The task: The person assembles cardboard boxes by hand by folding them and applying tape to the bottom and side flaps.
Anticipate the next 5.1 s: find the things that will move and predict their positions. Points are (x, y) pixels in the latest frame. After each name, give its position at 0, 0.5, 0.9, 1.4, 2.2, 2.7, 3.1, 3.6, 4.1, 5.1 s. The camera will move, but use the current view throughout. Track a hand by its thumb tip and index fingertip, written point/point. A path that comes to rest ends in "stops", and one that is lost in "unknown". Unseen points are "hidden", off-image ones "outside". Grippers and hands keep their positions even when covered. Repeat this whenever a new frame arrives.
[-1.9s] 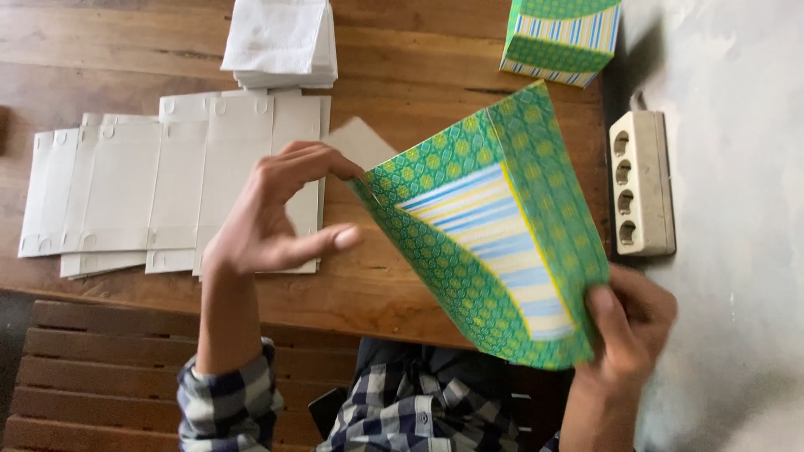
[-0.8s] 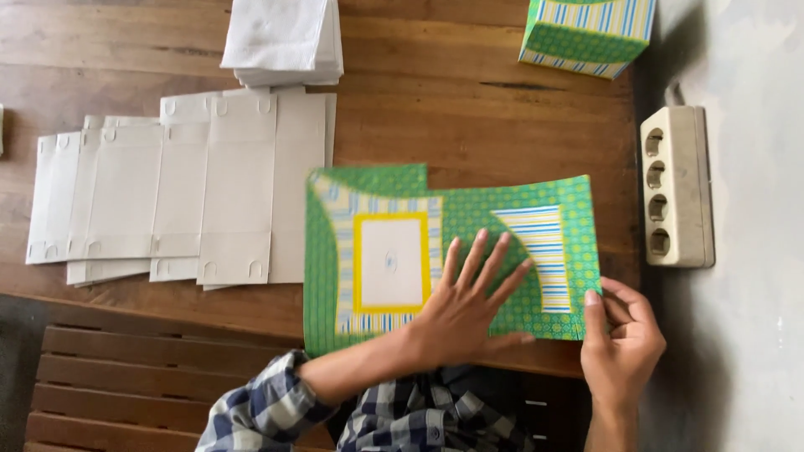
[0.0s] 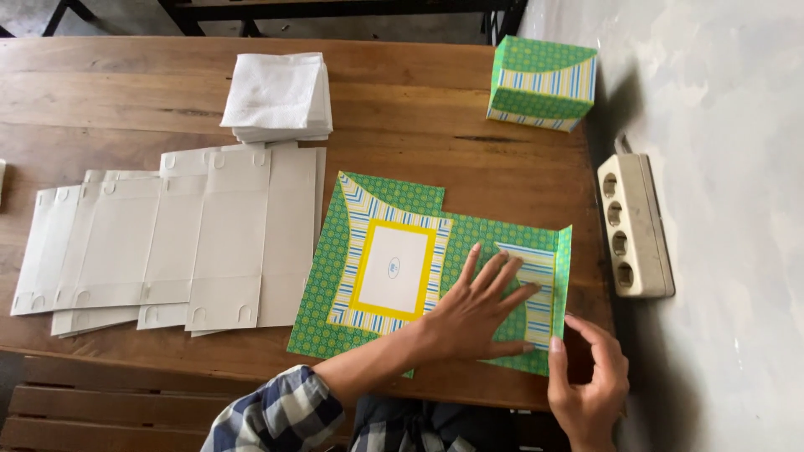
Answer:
flat green patterned cardboard box blank: (435, 279) (435, 281) (433, 283) (429, 283) (430, 282) (430, 282) (431, 282) (435, 285) (437, 284) (422, 225)
left hand: (534, 350)/(537, 285) (536, 353)/(559, 286) (526, 361)/(550, 286) (538, 350)/(545, 275) (538, 351)/(541, 278) (538, 350)/(543, 277) (538, 345)/(544, 271) (542, 334)/(544, 260) (530, 317)/(533, 267) (326, 223)/(336, 197)
right hand: (557, 341)/(568, 321) (558, 337)/(549, 318) (550, 336)/(541, 326) (552, 338)/(560, 314) (551, 273)/(573, 285) (552, 276)/(574, 285) (552, 320)/(579, 314) (552, 329)/(574, 309) (577, 298)/(587, 289) (505, 390)/(483, 385)

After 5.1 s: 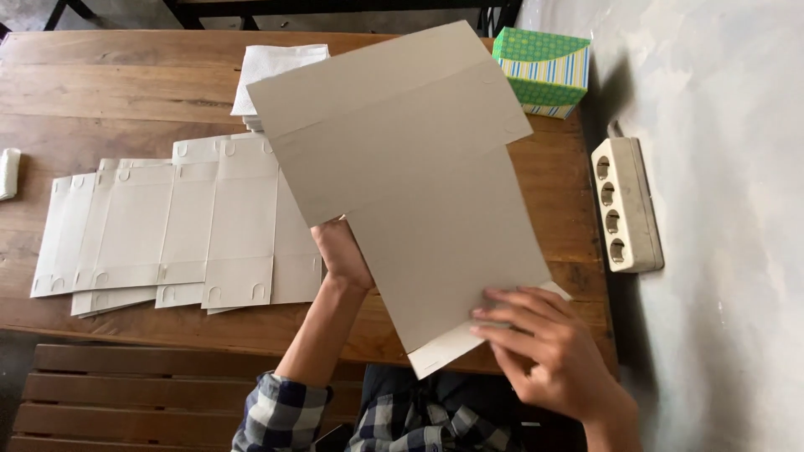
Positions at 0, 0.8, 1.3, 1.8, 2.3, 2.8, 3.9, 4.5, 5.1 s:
flat green patterned cardboard box blank: (415, 188) (449, 207) (446, 210) (448, 205) (441, 187) (441, 171) stops
assembled green patterned box: (543, 72) (543, 72) (543, 72) (552, 58) (560, 53) (560, 53) (560, 53) (560, 53) hidden
left hand: (326, 188)/(335, 167) (381, 171)/(345, 141) (475, 279)/(474, 219) (480, 254)/(479, 199) (475, 229)/(470, 175) (472, 216)/(465, 167) (481, 240)/(465, 169) (480, 247)/(474, 171) (464, 269)/(477, 257)
right hand: (491, 337)/(471, 332) (452, 328)/(444, 318) (520, 217)/(519, 203) (564, 93)/(562, 51) (573, 101)/(562, 90) (520, 227)/(503, 207) (509, 214)/(504, 199) (492, 231)/(497, 237) (491, 233)/(500, 243)

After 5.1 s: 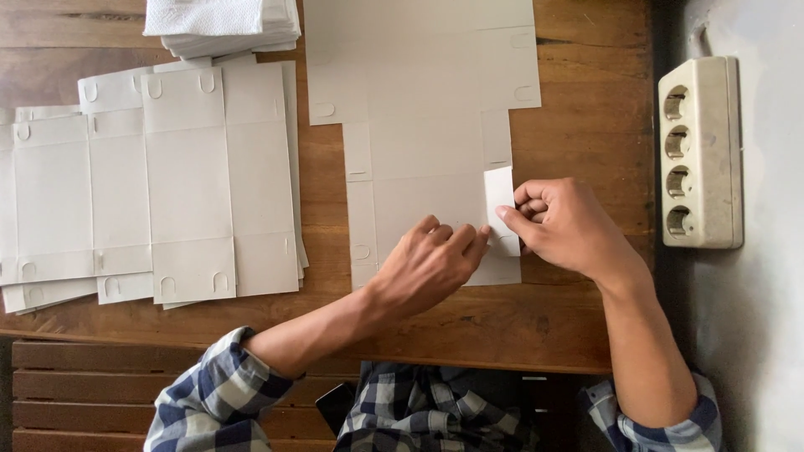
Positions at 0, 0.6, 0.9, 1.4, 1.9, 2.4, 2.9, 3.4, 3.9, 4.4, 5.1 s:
left hand: (463, 253)/(479, 237) (480, 227)/(467, 155) (481, 232)/(465, 155) (466, 233)/(461, 154) (450, 241)/(478, 173) (468, 236)/(479, 179) (468, 243)/(471, 168) (472, 265)/(475, 178) (467, 245)/(475, 178) unknown
right hand: (498, 212)/(509, 223) (502, 208)/(509, 211) (516, 200)/(505, 222) (478, 210)/(489, 230) (468, 220)/(478, 233) (510, 185)/(516, 209) (484, 185)/(505, 199) (487, 191)/(505, 199) (483, 209)/(503, 200) (483, 236)/(497, 207) (483, 253)/(496, 210)

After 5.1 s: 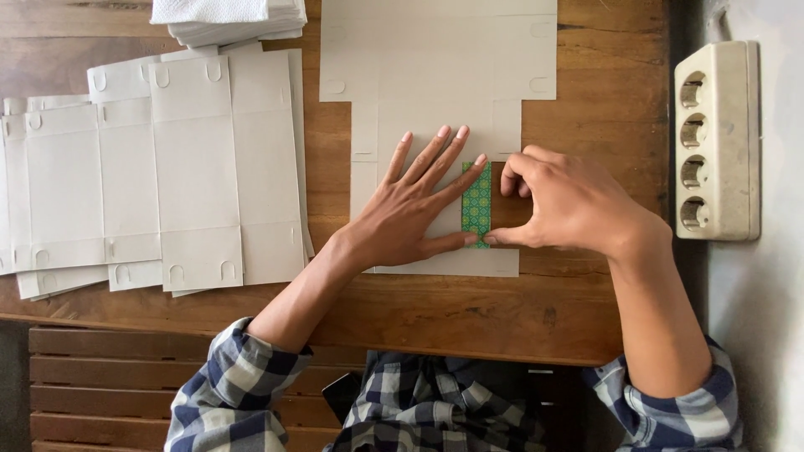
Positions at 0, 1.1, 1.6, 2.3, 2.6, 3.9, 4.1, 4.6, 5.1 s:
flat green patterned cardboard box blank: (436, 113) (436, 114) (436, 115) (436, 116) (436, 116) (436, 114) (437, 114) (448, 116) (459, 113)
left hand: (480, 243)/(487, 163) (481, 246)/(480, 156) (480, 247)/(479, 157) (476, 242)/(472, 196) (476, 241)/(470, 196) (476, 241)/(472, 196) (475, 241)/(472, 196) (391, 150)/(365, 139) (398, 197)/(369, 172)
right hand: (496, 240)/(510, 198) (494, 210)/(515, 203) (489, 239)/(514, 208) (489, 190)/(520, 201) (489, 212)/(516, 205) (489, 199)/(516, 206) (484, 216)/(511, 207) (498, 223)/(477, 226) (472, 222)/(451, 223)

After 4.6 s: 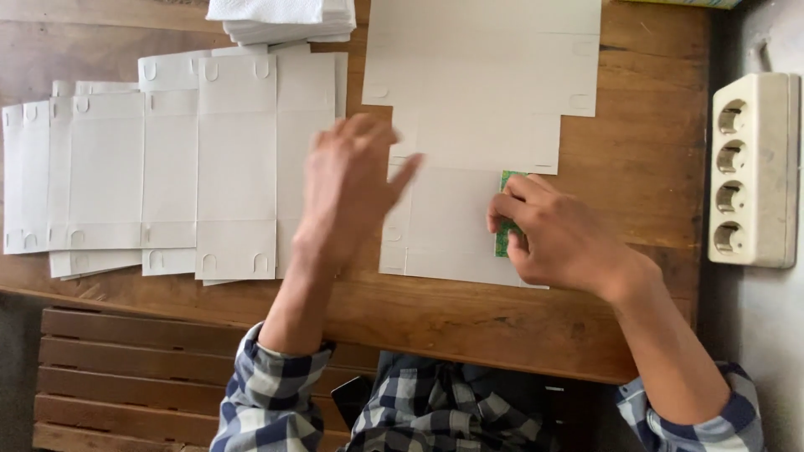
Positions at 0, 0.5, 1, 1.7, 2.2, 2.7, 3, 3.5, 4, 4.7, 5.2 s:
flat green patterned cardboard box blank: (477, 126) (487, 123) (483, 124) (484, 124) (491, 122) (502, 121) (504, 119) (502, 122) stops
left hand: (421, 154)/(395, 142) (420, 201)/(393, 174) (399, 188)/(391, 170) (388, 184)/(382, 188) (442, 230)/(398, 196) (452, 222)/(402, 198) (427, 220)/(406, 192) (406, 218)/(398, 180) (417, 214)/(432, 178) (444, 233)/(450, 185) (444, 176)/(445, 153)
right hand: (519, 232)/(499, 233) (492, 229)/(472, 230) (483, 230)/(426, 203) (479, 229)/(423, 197) (452, 227)/(430, 199) (456, 221)/(438, 194) (451, 228)/(430, 199) (449, 229)/(429, 209) (445, 234)/(431, 206) (453, 242)/(454, 235) (453, 232)/(452, 229)

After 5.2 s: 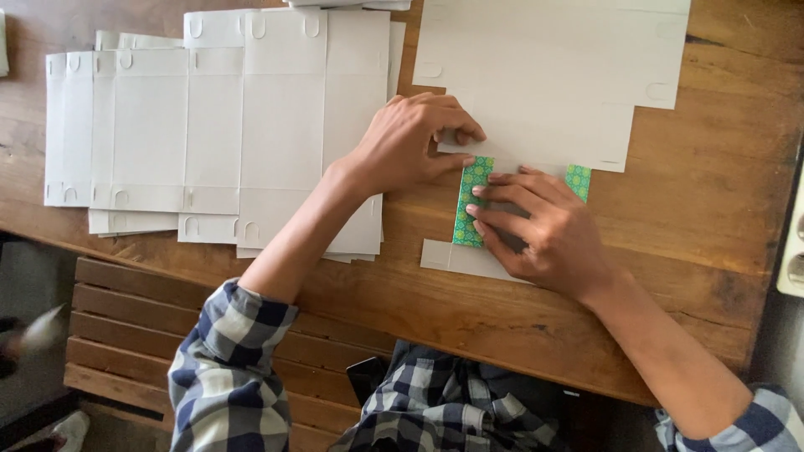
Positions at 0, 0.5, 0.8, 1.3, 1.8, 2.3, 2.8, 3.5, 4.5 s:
left hand: (473, 161)/(477, 137) (468, 194)/(478, 142) (462, 207)/(478, 140) (455, 227)/(478, 139) (455, 239)/(481, 140) (471, 162)/(478, 134) (462, 218)/(486, 127) (473, 155)/(491, 123) (464, 241)/(489, 122)
right hand: (476, 222)/(476, 218) (476, 225)/(476, 221) (475, 226)/(475, 222) (476, 223)/(474, 215) (468, 238)/(474, 191) stops

